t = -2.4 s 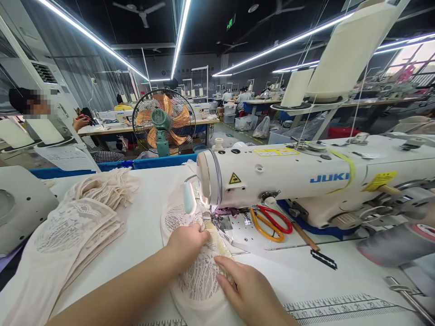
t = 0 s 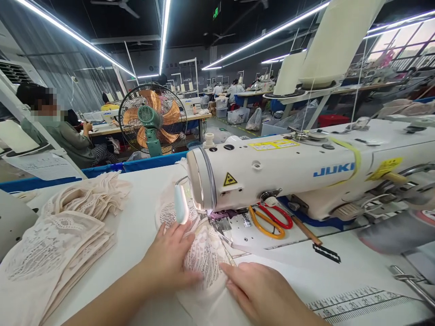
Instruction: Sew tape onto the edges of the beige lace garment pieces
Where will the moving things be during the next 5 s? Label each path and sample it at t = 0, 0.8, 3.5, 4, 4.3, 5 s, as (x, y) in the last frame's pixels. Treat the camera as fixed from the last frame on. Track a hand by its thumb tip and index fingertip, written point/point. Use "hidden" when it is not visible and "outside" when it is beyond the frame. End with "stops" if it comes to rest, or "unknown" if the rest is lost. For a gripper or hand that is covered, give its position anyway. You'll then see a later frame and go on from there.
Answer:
beige lace bra piece: (197, 249) (193, 240) (191, 217) (191, 212) (187, 201) (179, 193)
left hand: (201, 272)/(196, 237) (188, 269)/(185, 217) (238, 325)/(229, 282) (222, 292)/(220, 265) (213, 275)/(216, 250) (206, 261)/(219, 247)
right hand: (233, 278)/(220, 268) (231, 260)/(218, 241) (266, 311)/(249, 307) (250, 291)/(231, 278) (240, 278)/(224, 262) (233, 265)/(220, 244)

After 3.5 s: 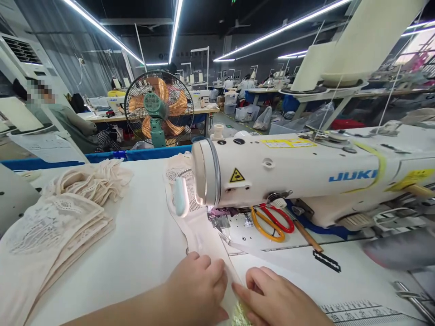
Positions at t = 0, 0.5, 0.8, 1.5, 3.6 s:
beige lace bra piece: (190, 210) (190, 206) (187, 194) (180, 185) (181, 176)
left hand: (228, 319)/(223, 277) (215, 286)/(215, 260) (207, 269)/(212, 245) (201, 255)/(216, 242) outside
right hand: (257, 309)/(240, 303) (244, 288)/(225, 274) (235, 274)/(219, 257) (228, 262)/(217, 240) outside

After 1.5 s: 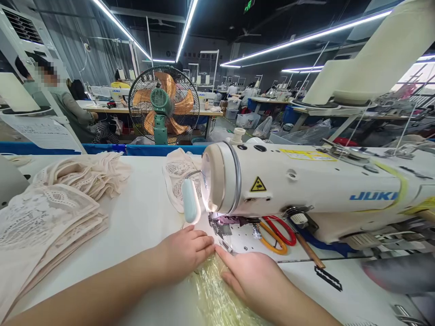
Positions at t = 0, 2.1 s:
beige lace bra piece: (182, 186) (183, 176)
left hand: (201, 262)/(216, 249) outside
right hand: (229, 272)/(217, 247) outside

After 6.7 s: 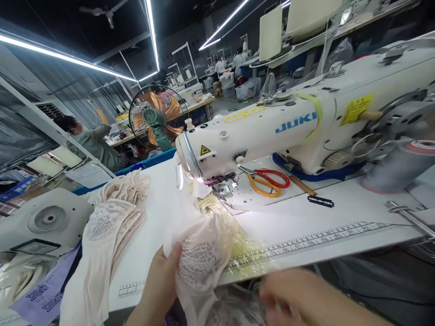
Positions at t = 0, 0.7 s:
beige lace bra piece: (200, 263) (216, 258)
left hand: (182, 239)/(186, 234) (208, 241)/(211, 240)
right hand: (255, 273)/(252, 279) (227, 237)/(239, 242)

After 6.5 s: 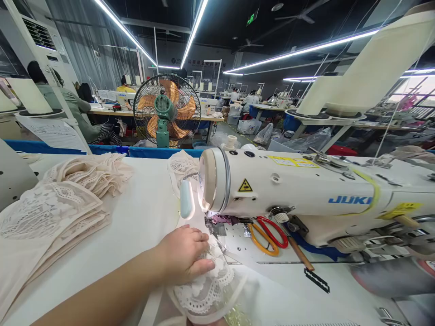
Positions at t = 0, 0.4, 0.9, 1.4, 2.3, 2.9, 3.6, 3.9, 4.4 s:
beige lace bra piece: (198, 285) (196, 283) (193, 280) (180, 285) (179, 278) (178, 266) (174, 254) (174, 246) (176, 247)
left hand: (212, 264)/(213, 251) (212, 256)/(212, 241) (212, 258)/(206, 234) (193, 273)/(206, 240) (202, 271)/(209, 272) (199, 246)/(207, 249) (203, 229)/(207, 228) (204, 221)/(205, 221) unknown

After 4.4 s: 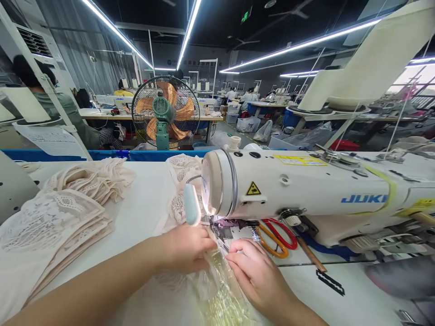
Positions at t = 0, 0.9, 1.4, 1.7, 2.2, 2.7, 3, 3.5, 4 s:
beige lace bra piece: (181, 253) (186, 256) (191, 260) (192, 258) (192, 253) (193, 251) (196, 253) (198, 251) (197, 241)
right hand: (239, 259)/(231, 267) (205, 321)/(195, 292) (225, 288)/(216, 268) (226, 280)/(218, 262) (224, 279)/(216, 259) (223, 277)/(216, 251) (226, 273)/(218, 252) (233, 277)/(224, 278) (234, 271)/(220, 255)

